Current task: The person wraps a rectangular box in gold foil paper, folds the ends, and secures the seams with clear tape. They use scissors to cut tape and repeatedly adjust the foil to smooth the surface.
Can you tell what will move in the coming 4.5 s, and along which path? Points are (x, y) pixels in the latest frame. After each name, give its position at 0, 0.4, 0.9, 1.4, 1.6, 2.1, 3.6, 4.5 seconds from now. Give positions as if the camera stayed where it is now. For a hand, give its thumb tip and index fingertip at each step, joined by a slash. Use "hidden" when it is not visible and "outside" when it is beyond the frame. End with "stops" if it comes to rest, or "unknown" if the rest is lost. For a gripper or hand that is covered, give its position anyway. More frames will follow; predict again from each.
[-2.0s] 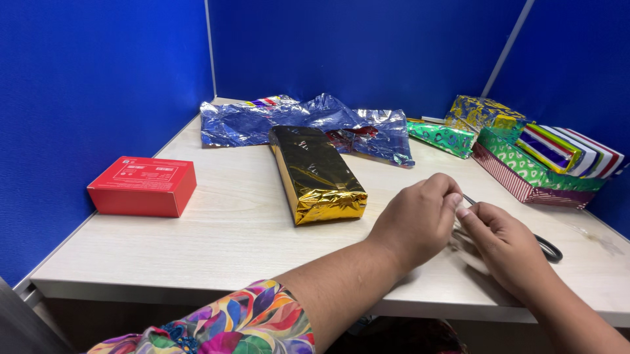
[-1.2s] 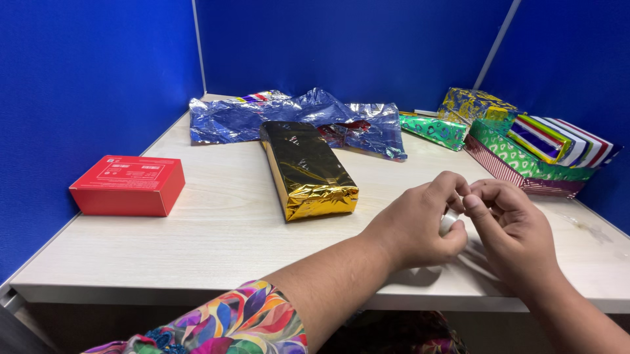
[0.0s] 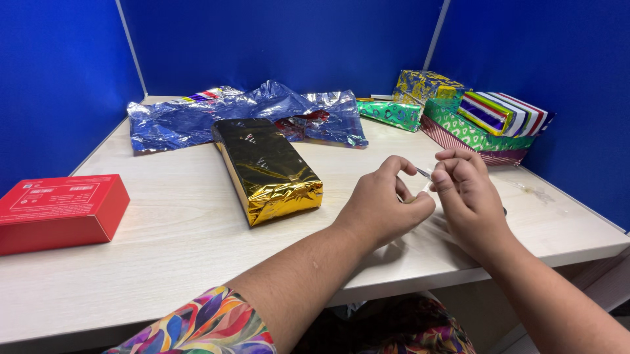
clear tape roll: (417, 205) (421, 204) (414, 210) (408, 216) (410, 213) (409, 212) (407, 220) (410, 206)
black-handled scissors: (427, 175) (427, 175) (427, 175) (427, 175) (460, 200) (504, 199) (476, 222) (482, 204)
left hand: (428, 199)/(412, 173) (448, 204)/(425, 160) (441, 208)/(431, 166) (433, 202)/(427, 168) (437, 203)/(424, 164) (434, 207)/(424, 163) (432, 211)/(429, 164) (436, 207)/(397, 142)
right hand: (437, 176)/(433, 176) (443, 173)/(433, 180) (439, 174)/(434, 177) (484, 160)/(476, 164) (471, 208)/(476, 201) (519, 208)/(524, 216) (489, 238)/(479, 234) (483, 219)/(513, 224)

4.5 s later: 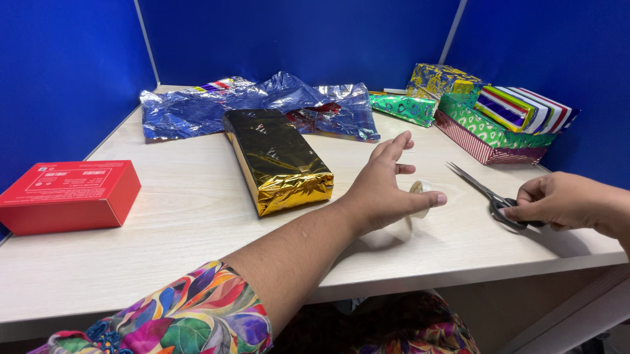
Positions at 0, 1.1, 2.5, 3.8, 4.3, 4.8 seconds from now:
gold foil-wrapped box: (278, 161) (278, 161) (278, 161) (426, 109) (411, 122) (412, 115)
clear tape roll: (419, 200) (436, 183) stops
black-handled scissors: (494, 199) (458, 179) stops
left hand: (446, 202)/(407, 135) (441, 190)/(398, 105) (415, 159)/(426, 96) (406, 105)/(401, 74) (390, 63)/(382, 64) (384, 49)/(376, 62)
right hand: (494, 216)/(526, 222) (467, 128)/(442, 151) (470, 144)/(493, 135) (463, 113)/(526, 41) (465, 87)/(502, 29) (453, 72)/(504, 28)

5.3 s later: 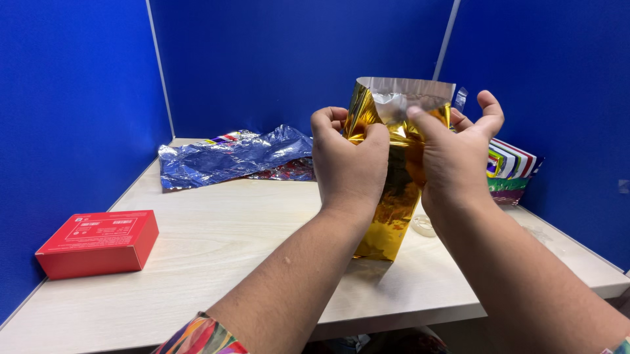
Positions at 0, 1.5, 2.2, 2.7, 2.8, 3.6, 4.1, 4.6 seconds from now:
gold foil-wrapped box: (396, 177) (393, 185) (388, 189) (389, 187) (391, 187) (383, 188) (372, 177) (373, 183)
piece of clear tape: (460, 99) (450, 87) (444, 94) (466, 80) (468, 82) (461, 83) (451, 85) (442, 80)
left hand: (374, 126)/(348, 115) (379, 130)/(365, 126) (375, 127)/(381, 126) (367, 118)/(345, 103) (373, 122)/(350, 106) (356, 114)/(342, 107) (349, 77)/(343, 88) (341, 119)/(339, 114)
right hand: (415, 117)/(481, 96) (406, 137)/(484, 89) (417, 149)/(479, 107) (439, 137)/(503, 83) (440, 139)/(503, 87) (433, 143)/(493, 93) (423, 144)/(482, 94) (412, 139)/(470, 88)

